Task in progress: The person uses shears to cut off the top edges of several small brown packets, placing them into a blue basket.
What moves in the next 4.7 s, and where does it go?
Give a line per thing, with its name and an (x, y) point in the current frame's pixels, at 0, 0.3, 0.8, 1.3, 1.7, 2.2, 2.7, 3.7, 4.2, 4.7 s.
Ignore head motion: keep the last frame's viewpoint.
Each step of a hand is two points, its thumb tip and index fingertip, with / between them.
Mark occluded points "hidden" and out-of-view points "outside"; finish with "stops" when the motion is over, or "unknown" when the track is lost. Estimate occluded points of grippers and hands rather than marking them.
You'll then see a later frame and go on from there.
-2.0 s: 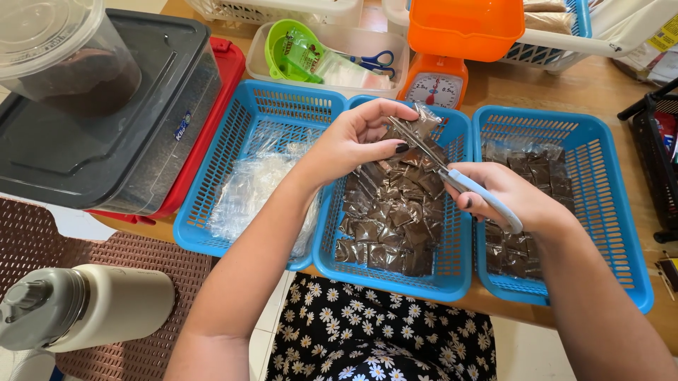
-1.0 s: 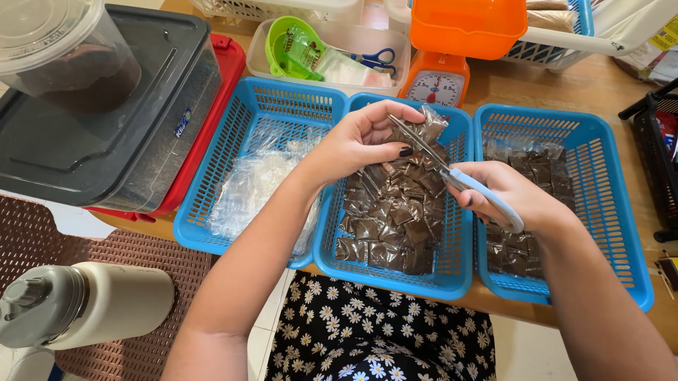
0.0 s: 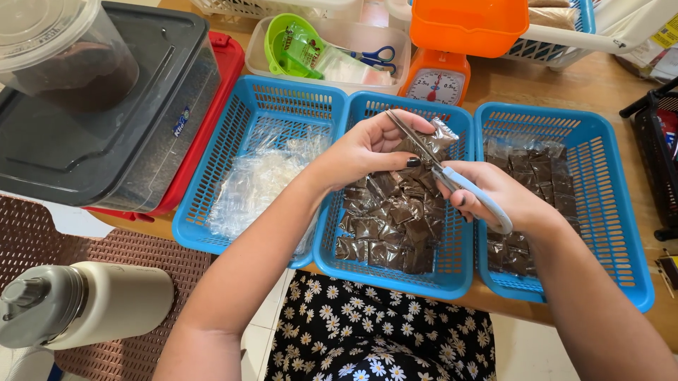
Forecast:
shears with light blue handles: (446, 173) (445, 173) (470, 150) (461, 143) (481, 131) (496, 122) (463, 162) (455, 171) stops
strip of brown packets: (422, 145) (422, 147) (397, 171) (411, 174) (421, 167) (426, 158) (391, 108) (402, 130) stops
left hand: (417, 159)/(430, 126) (417, 161)/(431, 126) (418, 163)/(435, 123) (420, 156)/(434, 129) (428, 172)/(442, 134) (417, 159)/(432, 141) (390, 119)/(403, 95) (401, 142)/(419, 118) stops
right hand: (447, 195)/(450, 202) (445, 195)/(448, 202) (460, 168)/(452, 178) (438, 166)/(440, 164) (454, 146)/(456, 145) (465, 137)/(467, 138) (461, 180)/(456, 186) (454, 191)/(465, 197) (454, 189)/(469, 200) (454, 193)/(463, 200)

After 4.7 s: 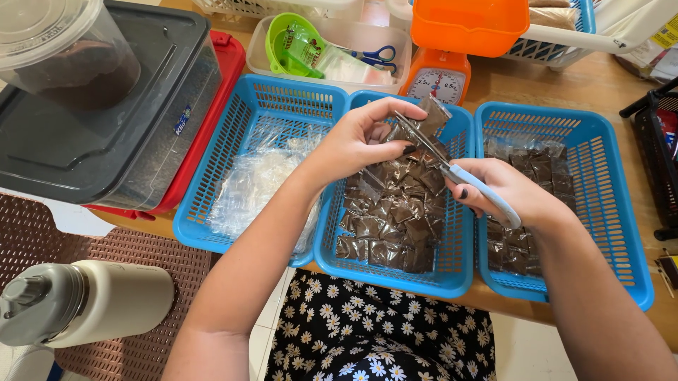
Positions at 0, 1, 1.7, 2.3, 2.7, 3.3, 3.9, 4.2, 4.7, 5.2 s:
shears with light blue handles: (452, 169) (449, 171) (446, 171) (444, 171) (444, 171) (457, 149) (489, 126) (473, 145) (470, 152) (459, 168)
strip of brown packets: (406, 131) (411, 140) (417, 146) (418, 148) (418, 150) (415, 165) (432, 160) (406, 122) (388, 116) (399, 124)
left hand: (405, 144)/(423, 119) (413, 153)/(423, 123) (418, 159)/(431, 124) (420, 162)/(434, 128) (423, 167)/(437, 132) (425, 171)/(439, 116) (416, 165)/(436, 148) (398, 128)/(413, 99) (387, 109)/(396, 83) (400, 131)/(418, 103)
right hand: (455, 191)/(465, 199) (453, 196)/(461, 200) (444, 192)/(457, 201) (439, 191)/(455, 199) (440, 192)/(449, 199) (442, 170)/(441, 174) (466, 146)/(466, 148) (464, 148)/(459, 167) (470, 167)/(458, 182) (464, 185)/(454, 196)

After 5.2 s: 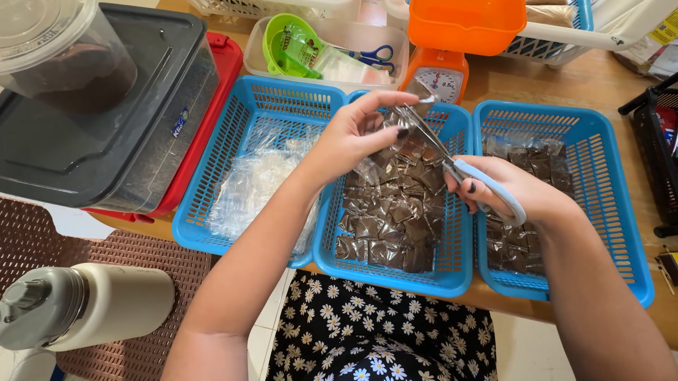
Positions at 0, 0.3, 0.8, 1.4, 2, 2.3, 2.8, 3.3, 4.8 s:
strip of brown packets: (396, 124) (401, 131) (404, 133) (400, 139) (409, 133) (411, 134) (412, 139) (412, 139) (410, 132)
left hand: (398, 131)/(415, 103) (402, 142)/(419, 118) (404, 147)/(423, 121) (406, 148)/(421, 120) (405, 148)/(422, 120) (408, 151)/(424, 121) (407, 155)/(425, 126) (407, 156)/(426, 125) (403, 152)/(424, 117)
right hand: (462, 184)/(453, 195) (466, 188)/(461, 197) (461, 191)/(460, 197) (458, 192)/(469, 198) (465, 193)/(457, 200) (461, 195)/(460, 199) (462, 198)/(459, 202) (464, 198)/(459, 203) (459, 196)/(474, 200)

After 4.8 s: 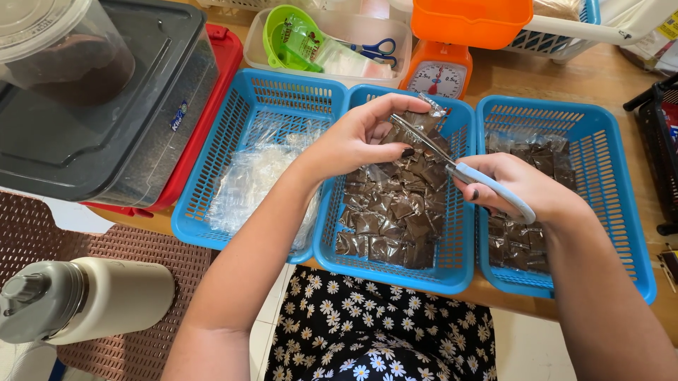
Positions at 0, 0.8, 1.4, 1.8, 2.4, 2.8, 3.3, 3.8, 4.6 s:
shears with light blue handles: (458, 169) (454, 170) (452, 168) (452, 169) (446, 168) (459, 150) (466, 136) (484, 124) (453, 165)
strip of brown packets: (413, 127) (415, 131) (416, 136) (419, 139) (423, 146) (416, 155) (429, 158) (430, 158) (399, 117)
left hand: (406, 147)/(428, 111) (411, 151)/(431, 113) (412, 153)/(432, 115) (412, 157)/(434, 119) (417, 167)/(441, 127) (422, 164)/(439, 123) (428, 171)/(442, 121) (415, 162)/(432, 151) (402, 129)/(413, 108)
right hand: (462, 192)/(477, 197) (462, 192)/(461, 197) (467, 193)/(461, 197) (457, 195)/(469, 198) (451, 191)/(457, 197) (446, 170)/(449, 178) (450, 157)/(450, 159) (462, 148)/(461, 149) (457, 187)/(457, 193)

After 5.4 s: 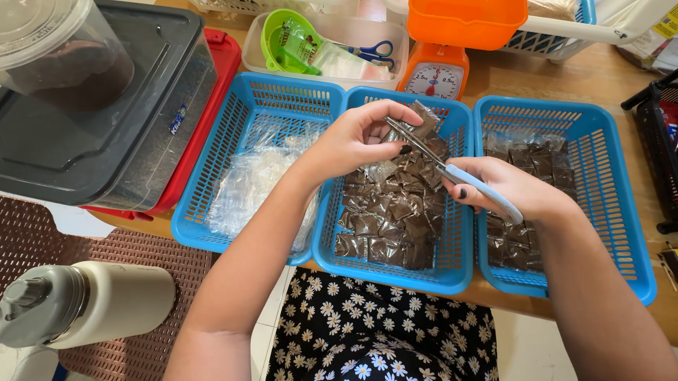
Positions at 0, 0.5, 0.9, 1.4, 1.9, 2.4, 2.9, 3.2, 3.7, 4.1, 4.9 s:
shears with light blue handles: (448, 170) (448, 169) (449, 169) (449, 171) (447, 171) (443, 169) (443, 170) (442, 169) (461, 151) (453, 147) (466, 148)
strip of brown packets: (407, 130) (406, 128) (408, 129) (410, 135) (416, 144) (417, 148) (419, 150) (418, 149) (413, 158) (420, 160) (398, 103)
left hand: (400, 147)/(418, 125) (400, 144)/(418, 121) (403, 147)/(420, 125) (406, 150)/(421, 124) (411, 155)/(427, 126) (415, 160)/(431, 129) (416, 164)/(434, 130) (416, 162)/(436, 129) (420, 165)/(439, 120) (425, 165)/(437, 124) (397, 125)/(408, 102)
right hand: (453, 192)/(462, 197) (454, 188)/(465, 198) (450, 192)/(464, 199) (454, 193)/(466, 200) (456, 193)/(454, 200) (451, 188)/(452, 198) (453, 188)/(444, 198) (450, 187)/(446, 198) (458, 169)/(444, 177) (443, 170)/(440, 171) (459, 166)/(455, 170)

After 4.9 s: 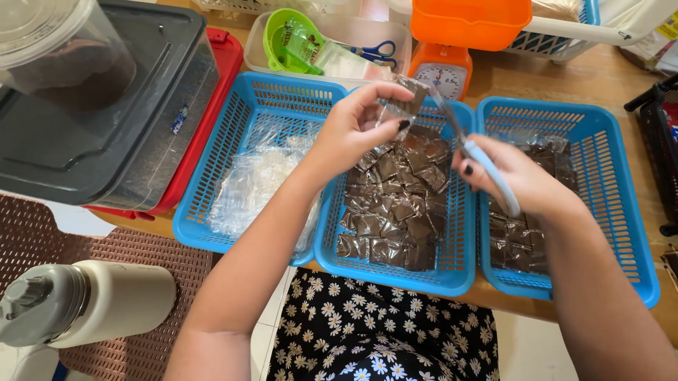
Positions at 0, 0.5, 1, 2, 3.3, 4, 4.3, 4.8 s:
shears with light blue handles: (468, 148) (450, 166) (447, 167) (449, 168) (443, 168) (516, 127) (592, 132) (637, 183)
strip of brown packets: (400, 103) (411, 115) (414, 117) (418, 122) (425, 137) (400, 155) hidden hidden
left hand: (400, 126)/(411, 102) (405, 135)/(420, 113) (405, 138)/(423, 115) (408, 143)/(425, 114) (423, 155)/(437, 121) (406, 164)/(435, 136) (410, 167)/(423, 164) (294, 172)/(298, 162)
right hand: (462, 167)/(457, 170) (449, 187)/(464, 193) (448, 187)/(460, 194) (444, 188)/(461, 198) (436, 191)/(454, 197) (524, 151)/(496, 162) (578, 147)/(562, 163) (606, 193)/(605, 198)

